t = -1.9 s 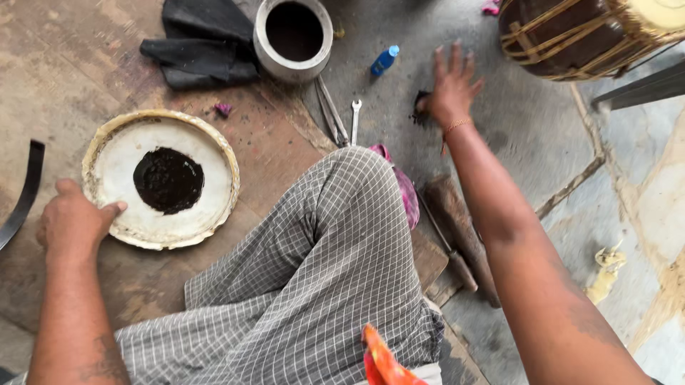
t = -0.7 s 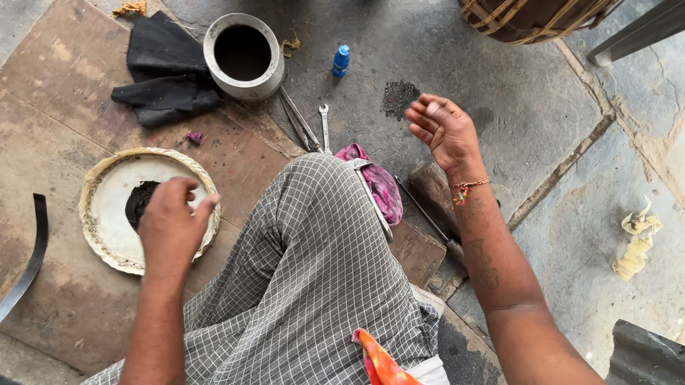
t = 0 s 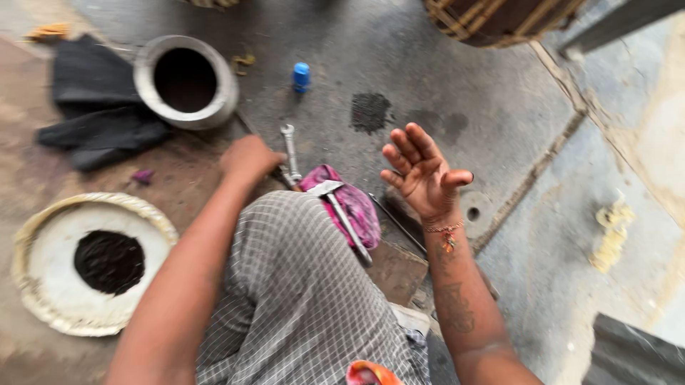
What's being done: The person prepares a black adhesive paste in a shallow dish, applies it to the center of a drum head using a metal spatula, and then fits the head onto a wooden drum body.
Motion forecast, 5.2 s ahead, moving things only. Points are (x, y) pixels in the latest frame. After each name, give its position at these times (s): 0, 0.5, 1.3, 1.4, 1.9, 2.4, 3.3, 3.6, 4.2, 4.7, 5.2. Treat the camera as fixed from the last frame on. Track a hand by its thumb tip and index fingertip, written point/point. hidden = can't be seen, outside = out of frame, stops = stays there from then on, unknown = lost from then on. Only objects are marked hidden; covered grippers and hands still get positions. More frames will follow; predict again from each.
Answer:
long metal knife with wooden handle: (270, 160) (316, 146) (395, 309) (392, 319) (388, 348) (362, 335) (360, 278) (389, 342) (339, 277) (346, 301) (355, 334)
left hand: (283, 158)/(263, 159) (319, 154)/(312, 144) (405, 322)/(415, 315) (401, 327)/(410, 323) (406, 371)/(407, 352) (380, 358)/(389, 341) (345, 277)/(353, 262) (374, 343)/(387, 324) (330, 286)/(335, 265) (336, 312)/(337, 290) (347, 344)/(354, 317)
right hand: (468, 172)/(411, 125) (460, 154)/(423, 173) (505, 278)/(362, 232) (503, 292)/(356, 242) (479, 270)/(366, 297) (455, 291)/outside (459, 329)/outside (448, 302)/outside (439, 336)/outside (440, 294)/(374, 344) (415, 302)/(375, 275)

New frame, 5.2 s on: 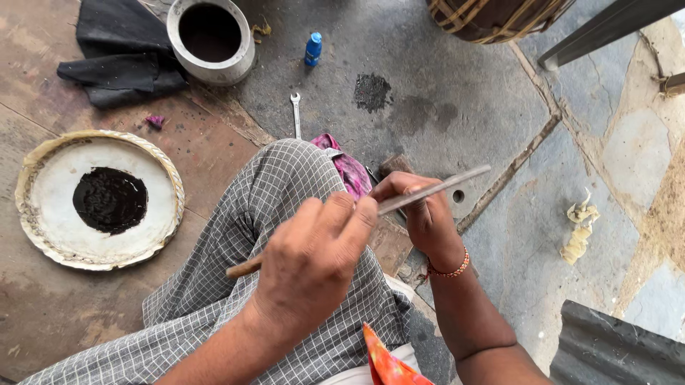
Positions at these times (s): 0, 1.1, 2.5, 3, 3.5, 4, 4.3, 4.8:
long metal knife with wooden handle: (362, 216) (337, 218) (340, 172) (360, 145) (317, 145) (344, 186) (346, 191) (337, 187)
left hand: (355, 224)/(363, 196) (345, 215)/(344, 204) (336, 182)/(339, 152) (337, 160)/(343, 128) (312, 144)/(311, 125) (335, 198)/(335, 167) (343, 195)/(342, 169) (335, 189)/(332, 165)
right hand: (416, 192)/(374, 197) (384, 199)/(394, 177) (531, 148)/(421, 100) (507, 182)/(428, 142) (452, 239)/(377, 156) (480, 194)/(448, 109) (490, 192)/(441, 102) (435, 205)/(445, 106)

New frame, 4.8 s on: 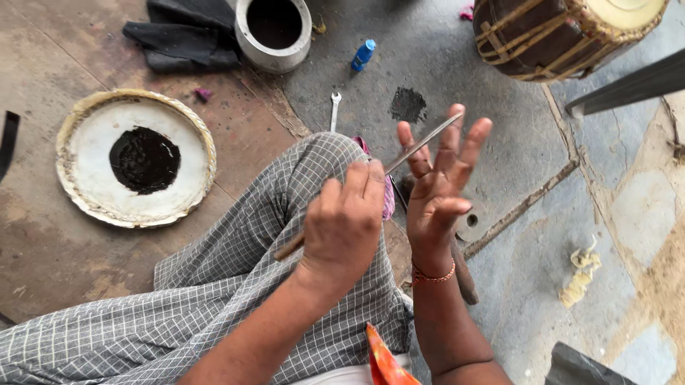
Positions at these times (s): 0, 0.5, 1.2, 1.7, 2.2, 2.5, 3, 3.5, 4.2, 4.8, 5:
long metal knife with wooden handle: (370, 182) (341, 143) (364, 160) (370, 189) (360, 170) (367, 204) (353, 208) (323, 200) (344, 209) (319, 196) (194, 170)
left hand: (367, 183)/(370, 160) (334, 151)/(337, 124) (351, 169)/(362, 136) (366, 198)/(371, 168) (343, 180)/(348, 148) (359, 215)/(365, 184) (348, 215)/(355, 181) (329, 202)/(333, 175) (352, 211)/(352, 208) (325, 192)/(330, 203) (193, 177)/(201, 182)
right hand: (467, 209)/(484, 124) (532, 186)/(466, 116) (448, 243)/(451, 141) (472, 200)/(457, 124) (460, 202)/(420, 200) (437, 181)/(429, 167) (454, 186)/(441, 167) (474, 175)/(433, 163) (416, 178)/(400, 167) (412, 164)/(371, 175) (327, 167)/(312, 144)

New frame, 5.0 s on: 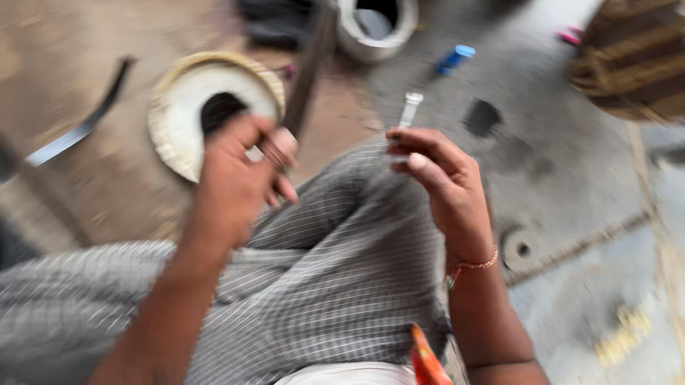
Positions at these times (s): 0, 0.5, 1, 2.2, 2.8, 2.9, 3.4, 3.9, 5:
long metal knife with wooden handle: (287, 134) (90, 94) (83, 104) (137, 90) (227, 162) (234, 163) (236, 167) (253, 178) (240, 172)
left hand: (286, 139)/(288, 146) (88, 84)/(99, 94) (80, 84)/(91, 98) (140, 85)/(147, 98) (245, 156)/(243, 153) (249, 160)/(247, 157) (250, 163)/(249, 160) (258, 171)/(267, 177) (248, 170)/(254, 167)
right hand: (414, 157)/(397, 133) (243, 174)/(225, 127) (242, 161)/(239, 128) (356, 108)/(353, 98) (338, 108)/(334, 90) (336, 109)/(333, 90) (335, 114)/(335, 100) (340, 115)/(341, 103) (337, 120)/(334, 106)

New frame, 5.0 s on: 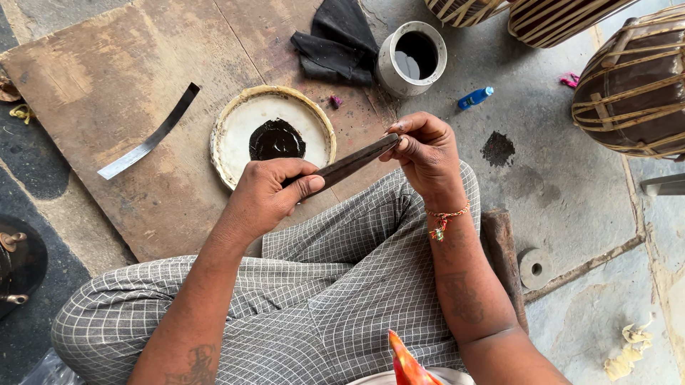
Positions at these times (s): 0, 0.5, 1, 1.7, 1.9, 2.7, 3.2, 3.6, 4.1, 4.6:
long metal knife with wooden handle: (312, 183) (318, 189) (320, 190) (308, 166) (307, 166) (301, 165) (307, 167) stops
left hand: (323, 181)/(323, 179) (329, 189)/(330, 192) (327, 191)/(330, 194) (322, 167)/(312, 159) (322, 168)/(311, 159) (317, 161)/(305, 155) (323, 166)/(310, 158) (322, 161)/(310, 153) (321, 166)/(308, 158) (320, 167)/(309, 159)
right hand: (402, 139)/(399, 128) (407, 150)/(403, 137) (409, 150)/(404, 139) (384, 133)/(377, 119) (381, 133)/(371, 119) (364, 139)/(373, 100) (366, 135)/(381, 95) (362, 136)/(375, 96) (348, 140)/(374, 89) (354, 135)/(379, 87)

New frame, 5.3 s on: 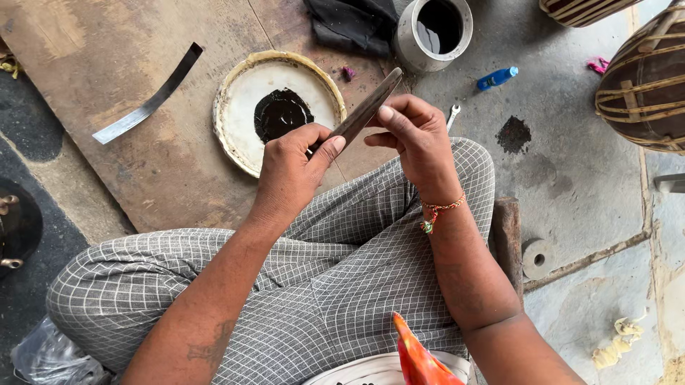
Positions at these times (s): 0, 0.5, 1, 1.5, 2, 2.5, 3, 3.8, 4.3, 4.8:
long metal knife with wooden handle: (326, 150) (305, 138) (260, 146) (179, 121) (199, 106) (211, 58) stops
left hand: (342, 139)/(336, 150) (320, 125)/(317, 140) (290, 104)/(292, 116) (203, 97)/(201, 89) (195, 105)/(194, 92) (205, 97)/(188, 81) (211, 85)/(190, 71) (211, 70)/(197, 57) (231, 73)/(217, 59) (236, 76)/(217, 64)
right hand: (386, 109)/(376, 109) (404, 110)/(397, 102) (385, 121)/(403, 115) (387, 92)/(398, 87) (397, 67)/(393, 51) (457, 17)/(453, 4) (466, 8)/(483, 11) (499, 205)/(499, 174) (469, 205)/(473, 198) (463, 204)/(465, 199)

